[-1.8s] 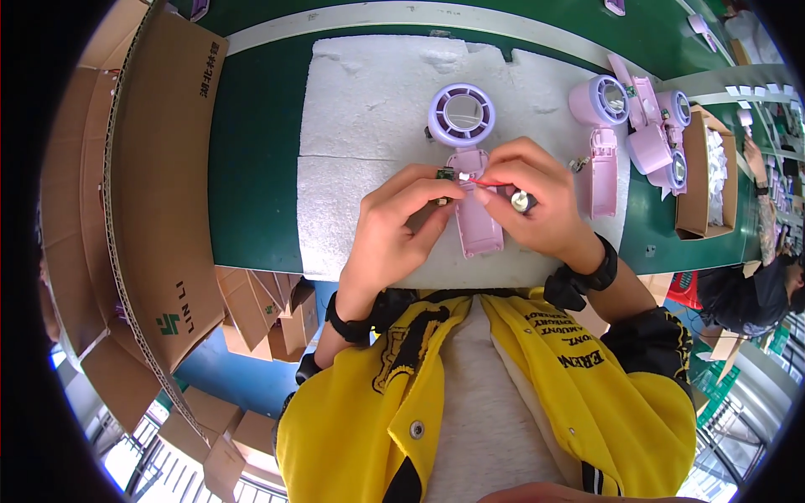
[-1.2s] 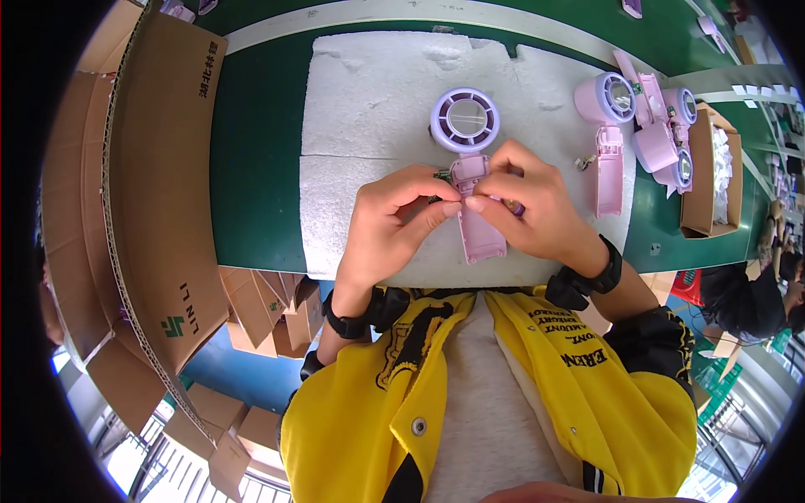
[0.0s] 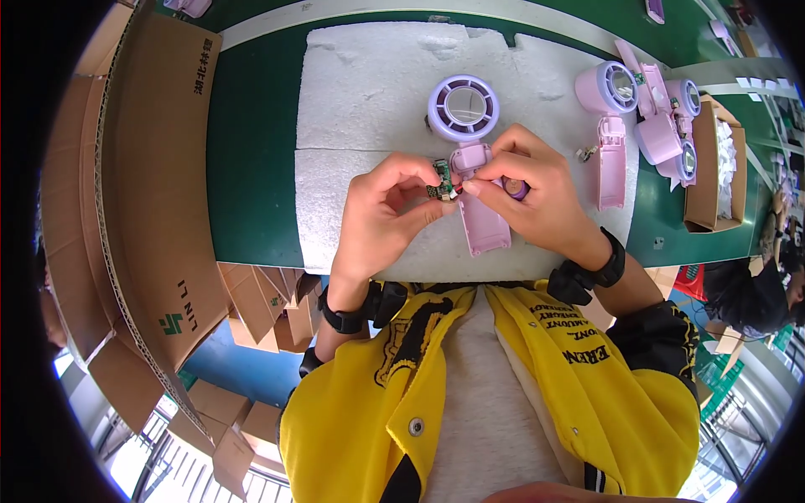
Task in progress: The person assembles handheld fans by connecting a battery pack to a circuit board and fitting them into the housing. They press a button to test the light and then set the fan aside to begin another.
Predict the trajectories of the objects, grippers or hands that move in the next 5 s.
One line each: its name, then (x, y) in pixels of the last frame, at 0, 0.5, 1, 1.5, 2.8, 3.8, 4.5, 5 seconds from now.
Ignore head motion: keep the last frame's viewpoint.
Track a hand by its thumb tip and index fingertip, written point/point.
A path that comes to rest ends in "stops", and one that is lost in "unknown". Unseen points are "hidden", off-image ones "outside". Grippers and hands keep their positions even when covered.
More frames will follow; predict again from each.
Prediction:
purple battery pack: (513, 187) (514, 191) (512, 197) (511, 201) (530, 183) (527, 190) (529, 182) (533, 184)
small green circuit board: (443, 180) (440, 178) (448, 175) (466, 180) (485, 170) (478, 175) (488, 173) (470, 166)
left hand: (448, 206)/(438, 179) (448, 204)/(434, 181) (450, 203)/(443, 173) (452, 200)/(462, 160) (455, 191)/(464, 167) (454, 192)/(472, 151) (457, 187)/(484, 160) (456, 187)/(476, 155)
right hand: (469, 189)/(477, 180) (470, 188)/(483, 186) (472, 195)/(484, 192) (476, 189)/(473, 171) (480, 179)/(481, 152) (490, 184)/(490, 163) (497, 199)/(495, 149) (545, 197)/(535, 166)

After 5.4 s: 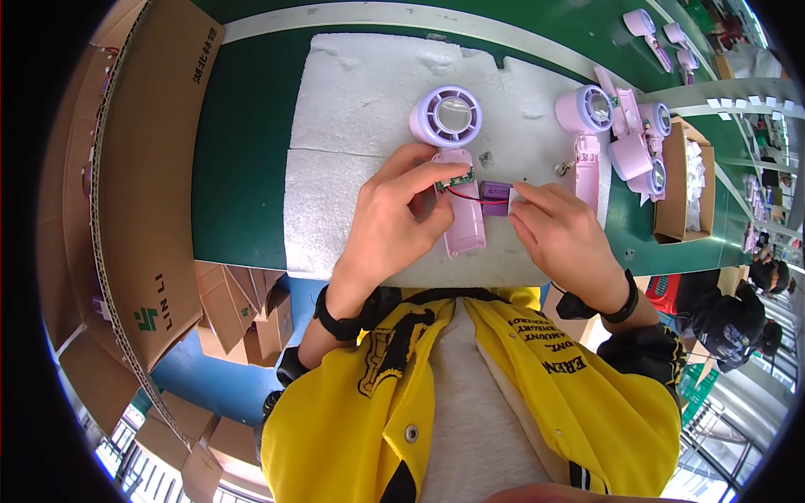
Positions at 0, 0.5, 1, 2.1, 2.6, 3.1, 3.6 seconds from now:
purple battery pack: (503, 199) (498, 196) (486, 196) (516, 233) (517, 237) (472, 228) (475, 221)
small green circuit board: (455, 180) (449, 176) (440, 174) (461, 177) (471, 173) (472, 177) hidden
left hand: (438, 199)/(461, 170) (433, 194)/(454, 165) (420, 194)/(443, 164) (450, 194)/(465, 162) (458, 194)/(469, 163) stops
right hand: (518, 221)/(519, 209) (514, 219)/(519, 210) (505, 216)/(510, 211) (516, 250)/(490, 188) (525, 280)/(496, 182) (483, 261)/(471, 194) (489, 252)/(483, 212)

